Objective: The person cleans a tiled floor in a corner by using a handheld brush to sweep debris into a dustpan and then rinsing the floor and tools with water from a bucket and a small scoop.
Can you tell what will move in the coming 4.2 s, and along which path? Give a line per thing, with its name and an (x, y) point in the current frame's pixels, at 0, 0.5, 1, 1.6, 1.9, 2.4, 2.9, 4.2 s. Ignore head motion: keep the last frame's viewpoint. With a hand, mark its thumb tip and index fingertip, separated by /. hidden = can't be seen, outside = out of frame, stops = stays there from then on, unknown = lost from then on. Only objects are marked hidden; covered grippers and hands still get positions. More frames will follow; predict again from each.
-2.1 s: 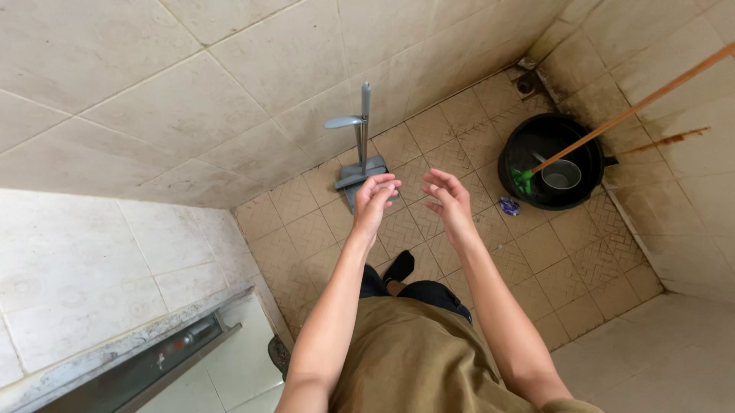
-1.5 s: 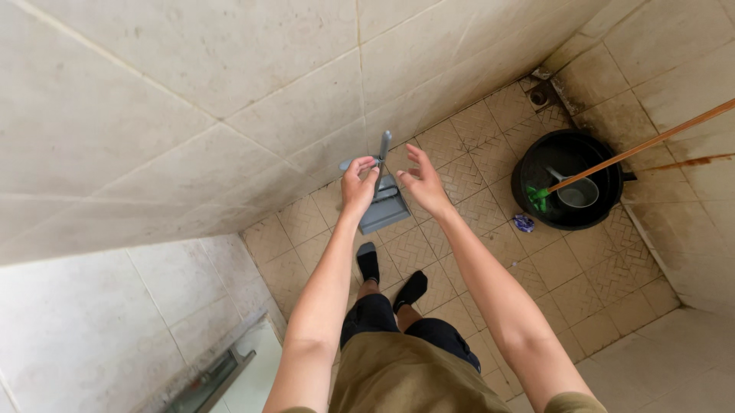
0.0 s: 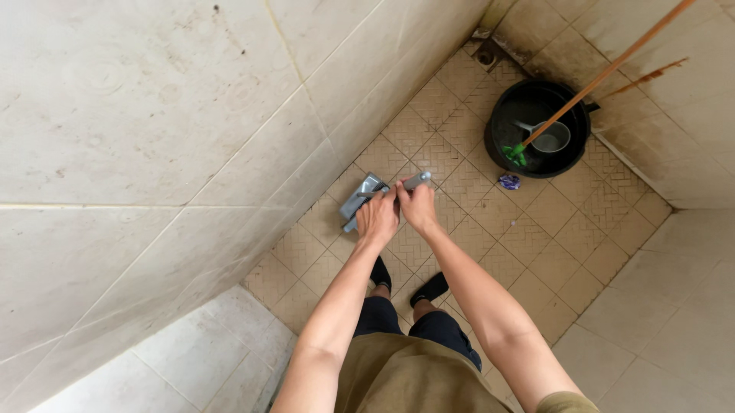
grey long-handled broom: (385, 197) (436, 216) (455, 240) (508, 215) (511, 214) (526, 235) (528, 233) (451, 221)
grey long-handled dustpan: (364, 201) (434, 239) (458, 226) (456, 220) (485, 212) (501, 210) (501, 224) (450, 236)
left hand: (397, 202)/(396, 186) (442, 221)/(449, 199) (462, 215)/(479, 194) (526, 230)/(523, 208) (536, 223)/(530, 227) (553, 234)/(546, 240) (558, 238)/(543, 228) (456, 229)/(453, 235)
right hand: (398, 183)/(401, 183) (455, 202)/(455, 200) (494, 215)/(497, 212) (501, 232)/(502, 217) (513, 233)/(524, 228) (521, 245)/(512, 241) (518, 253)/(514, 252) (502, 245)/(523, 246)

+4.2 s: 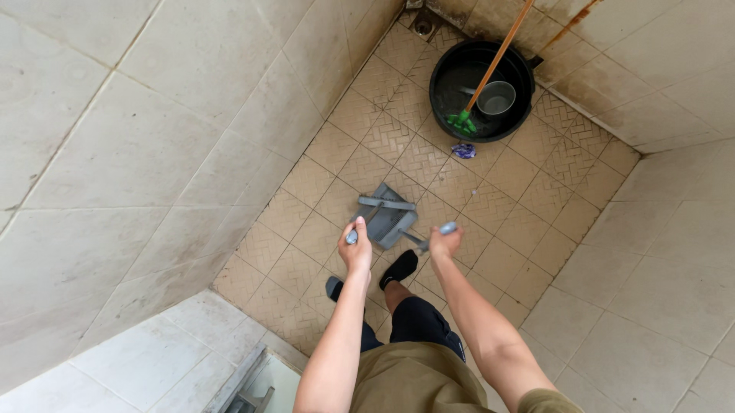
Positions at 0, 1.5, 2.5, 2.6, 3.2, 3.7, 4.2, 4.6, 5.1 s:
grey long-handled broom: (382, 204) (220, 295) (151, 362) (140, 376) (207, 320) (152, 298) (217, 265) (230, 271) (175, 241)
grey long-handled dustpan: (387, 220) (252, 274) (262, 281) (261, 279) (246, 280) (253, 272) (268, 251) (262, 255) (274, 233)
left hand: (360, 218)/(363, 224) (262, 310)/(253, 313) (163, 381)/(176, 392) (165, 385)/(176, 396) (209, 358)/(215, 363) (161, 321)/(167, 336) (206, 294)/(213, 296) (214, 286)/(217, 290) (188, 254)/(191, 255)
right hand: (434, 223)/(457, 221) (307, 268)/(305, 260) (302, 256)/(301, 254) (302, 251)/(306, 249) (289, 255)/(295, 260) (305, 253)/(311, 257) (320, 249)/(323, 254) (324, 247)/(327, 251) (324, 242)/(327, 246)

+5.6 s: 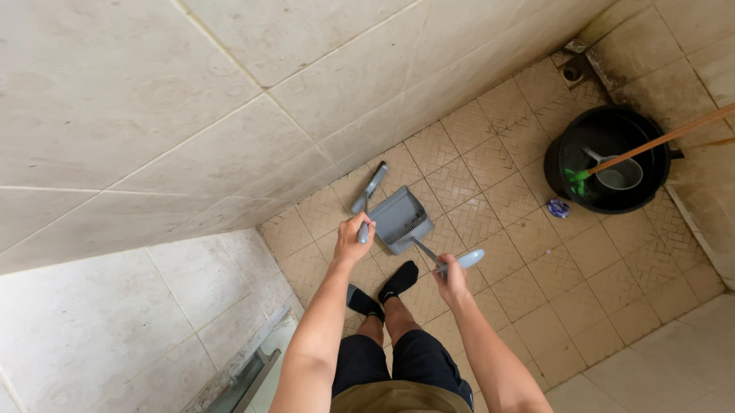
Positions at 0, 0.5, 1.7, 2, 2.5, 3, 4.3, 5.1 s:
grey long-handled broom: (369, 190) (411, 228) (412, 215) (399, 159) (428, 211) (437, 183) (442, 181) (451, 220)
grey long-handled dustpan: (401, 220) (407, 229) (425, 231) (430, 226) (438, 225) (433, 234) (438, 233) (444, 234)
left hand: (374, 225)/(369, 225) (387, 240)/(390, 237) (389, 222)/(381, 231) (397, 195)/(391, 199) (405, 227)/(399, 232) (409, 178)/(405, 191) (421, 183)/(416, 193) (427, 232)/(417, 238)
right hand: (444, 256)/(442, 259) (446, 261)/(446, 256) (464, 272)/(465, 267) stops

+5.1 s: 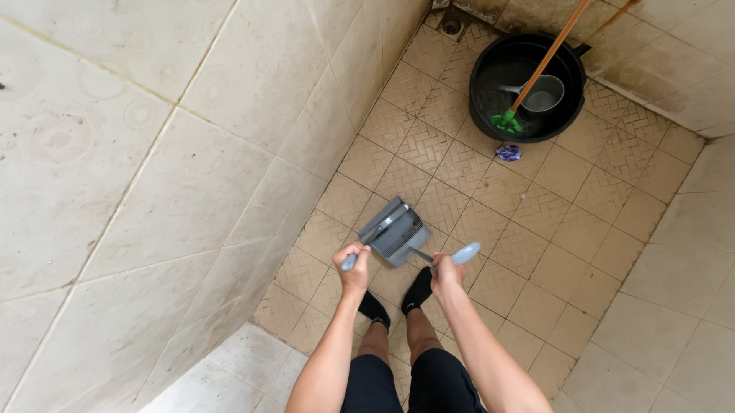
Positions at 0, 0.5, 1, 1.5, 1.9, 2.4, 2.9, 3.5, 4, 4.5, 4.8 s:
grey long-handled broom: (382, 225) (347, 171) (393, 210) (384, 171) (358, 163) (398, 206) (348, 133) (388, 188) (368, 132) (384, 142) (399, 170)
grey long-handled dustpan: (396, 234) (409, 223) (412, 224) (416, 222) (407, 219) (404, 215) (402, 204) (402, 205) (398, 191) (411, 189) (411, 189)
left hand: (368, 249)/(361, 261) (345, 209)/(339, 216) (367, 234)/(361, 240) (332, 205)/(329, 214) (352, 192)/(345, 204) (341, 208)/(339, 218) (349, 161)/(347, 173) (376, 202)/(370, 215) (344, 132)/(347, 150) (381, 177)/(377, 181) (395, 193)/(390, 201)
right hand: (436, 261)/(437, 254) (444, 261)/(444, 252) (448, 252)/(445, 249) (452, 257)/(451, 252) (450, 250)/(452, 245) (446, 243)/(449, 239) (443, 239)/(444, 235) (442, 235)/(446, 231) (444, 230)/(448, 225) (447, 222)/(450, 218) (445, 215)/(448, 212)

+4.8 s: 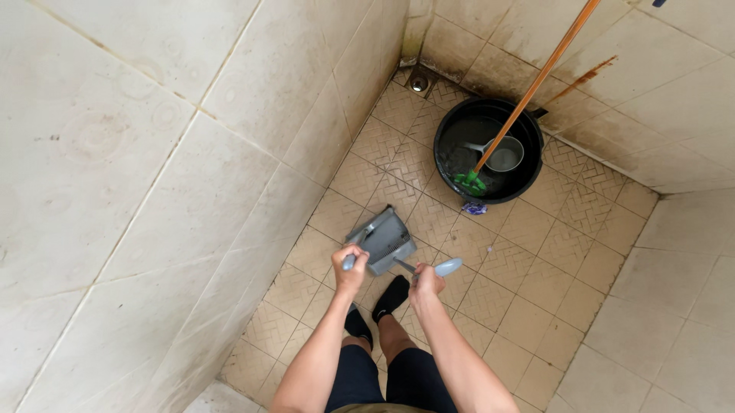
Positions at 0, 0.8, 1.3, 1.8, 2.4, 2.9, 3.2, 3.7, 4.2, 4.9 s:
grey long-handled broom: (370, 229) (341, 181) (377, 222) (347, 155) (377, 202) (373, 176) (351, 135) (381, 179) (385, 153) (384, 159)
grey long-handled dustpan: (384, 242) (382, 225) (387, 225) (387, 219) (390, 218) (389, 210) (388, 209) (392, 202) (404, 200) (404, 195)
left hand: (366, 253)/(361, 261) (328, 201)/(328, 214) (349, 230)/(344, 244) (333, 179)/(329, 192) (354, 219)/(345, 229) (328, 186)/(329, 194) (341, 164)/(338, 172) (357, 194)/(352, 201) (343, 160)/(344, 166) (362, 179)/(357, 188)
right hand: (418, 269)/(421, 265) (417, 261)/(419, 258) (419, 255)/(420, 253) (422, 253)/(425, 249) (422, 249)/(425, 247) (425, 247)/(428, 243) (427, 248)/(429, 244) (425, 233)/(428, 229) (431, 235)/(433, 231) (430, 224)/(428, 221)

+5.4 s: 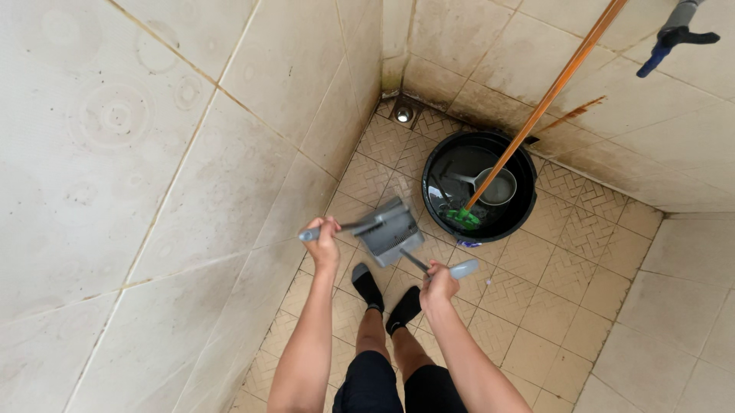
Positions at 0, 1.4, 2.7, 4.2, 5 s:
grey long-handled broom: (376, 220) (375, 196) (389, 189) (382, 155) (376, 108)
grey long-handled dustpan: (389, 234) (390, 222) (396, 211) (396, 183) (393, 185)
left hand: (329, 219)/(332, 233) (333, 201)/(336, 215) (343, 176)/(345, 191) (378, 176)/(371, 187) (369, 135)/(364, 145)
right hand: (431, 269)/(434, 264) (424, 254)/(425, 244) (438, 242)/(440, 235) (429, 223)/(428, 219) (424, 218)/(419, 216)

